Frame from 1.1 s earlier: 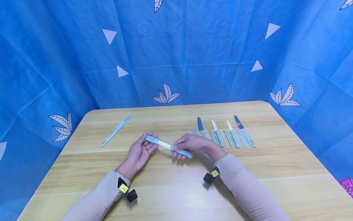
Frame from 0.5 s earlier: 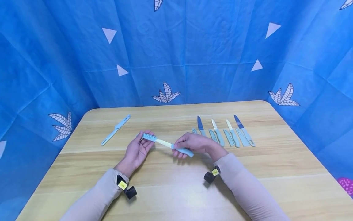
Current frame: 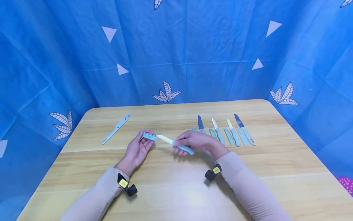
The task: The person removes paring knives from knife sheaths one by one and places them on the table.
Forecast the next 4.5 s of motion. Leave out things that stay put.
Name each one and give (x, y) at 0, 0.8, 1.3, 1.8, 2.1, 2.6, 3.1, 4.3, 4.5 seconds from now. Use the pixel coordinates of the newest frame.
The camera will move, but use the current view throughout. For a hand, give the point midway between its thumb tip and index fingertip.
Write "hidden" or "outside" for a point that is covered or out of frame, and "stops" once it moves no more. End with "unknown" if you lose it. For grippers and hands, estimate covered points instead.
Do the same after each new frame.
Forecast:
paring knife with cream blade and blue handle: (175, 144) (178, 141) (179, 137) (182, 134) (183, 133) (185, 132) (187, 130) (190, 125) (190, 125)
short light blue knife sheath: (149, 136) (152, 136) (153, 135) (154, 133) (155, 131) (159, 131) (164, 130) (170, 129) (171, 128)
left hand: (142, 130) (144, 130) (145, 128) (147, 126) (148, 123) (153, 123) (159, 122) (167, 121) (168, 121)
right hand: (173, 147) (175, 142) (177, 139) (179, 136) (180, 136) (182, 134) (184, 132) (187, 126) (186, 125)

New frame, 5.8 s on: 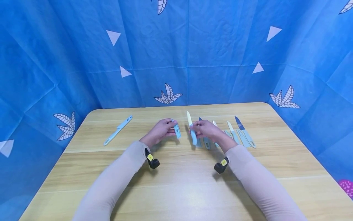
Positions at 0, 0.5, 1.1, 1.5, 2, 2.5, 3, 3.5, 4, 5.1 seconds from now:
paring knife with cream blade and blue handle: (192, 128) (190, 129) (188, 131) (188, 132) (188, 133) (188, 134) stops
short light blue knife sheath: (178, 131) (180, 133) (181, 136) (182, 137) (182, 139) stops
left hand: (175, 123) (177, 125) (180, 129) (181, 130) (180, 132) (179, 133) (180, 134) (180, 134) (181, 134) (166, 127)
right hand: (189, 128) (187, 129) (185, 131) (184, 131) (184, 133) (184, 134) (185, 134) (185, 135) (187, 134) (180, 127)

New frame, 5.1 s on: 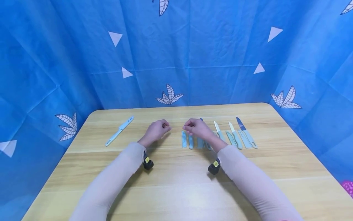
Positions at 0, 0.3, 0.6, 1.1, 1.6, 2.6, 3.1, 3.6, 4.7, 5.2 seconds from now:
steel paring knife with pale blue slotted handle: (120, 131) (120, 131) (120, 131) (120, 131) (120, 131) (120, 131) (121, 131) (121, 131) (123, 133) (129, 135)
left hand: (167, 127) (159, 125) (150, 124) (139, 121) (132, 120) (124, 124) (123, 125) (121, 130) (124, 121) (127, 122)
right hand: (181, 128) (178, 127) (176, 125) (171, 126) (165, 128) (162, 128) (161, 129) (159, 129) (152, 127) (150, 130)

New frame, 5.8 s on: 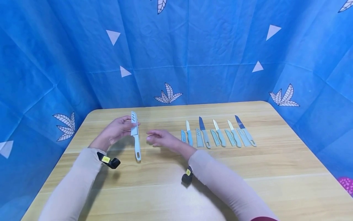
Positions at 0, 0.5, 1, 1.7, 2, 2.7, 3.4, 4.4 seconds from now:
steel paring knife with pale blue slotted handle: (136, 137) (139, 138) (142, 139) (150, 140) (154, 139) (160, 141) (165, 146) (173, 151)
long pale blue vented knife sheath: (135, 124) (137, 125) (139, 126) (141, 130) (144, 131) (149, 134) (154, 139) (162, 146)
left hand: (133, 123) (136, 124) (138, 125) (139, 126) (141, 127) (145, 129) (150, 132) (155, 136)
right hand: (144, 136) (140, 142) (141, 143) (147, 141) (150, 141) (156, 143) (162, 147) (170, 154)

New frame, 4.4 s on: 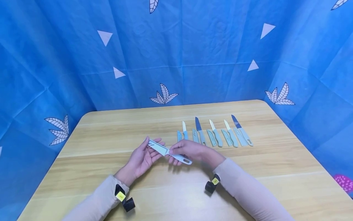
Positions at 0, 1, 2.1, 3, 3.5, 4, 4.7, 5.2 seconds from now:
steel paring knife with pale blue slotted handle: (169, 152) (171, 153) (182, 152) (186, 153) (187, 154) (189, 154) (190, 155) (192, 155)
long pale blue vented knife sheath: (158, 147) (159, 148) (169, 148) stops
left hand: (151, 138) (151, 140) (161, 140) stops
right hand: (166, 156) (169, 156) (180, 155) (183, 156) (183, 156) (185, 157) (188, 158) (190, 158)

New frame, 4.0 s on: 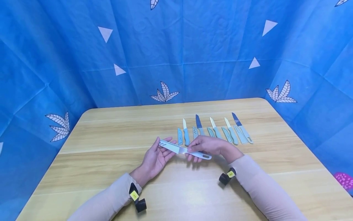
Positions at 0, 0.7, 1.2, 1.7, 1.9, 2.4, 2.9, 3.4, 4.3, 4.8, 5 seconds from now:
steel paring knife with pale blue slotted handle: (189, 152) (190, 152) (192, 152) (193, 152) (193, 151) (195, 151) (195, 151) (197, 150) (201, 148) stops
long pale blue vented knife sheath: (169, 147) (169, 146) (168, 146) (167, 146) (167, 145) (166, 145) stops
left hand: (162, 139) (161, 139) (161, 138) (160, 138) (159, 137) (158, 137) stops
right hand: (185, 155) (188, 155) (190, 155) (191, 155) (192, 155) (193, 154) (194, 154) (195, 153) (201, 152) stops

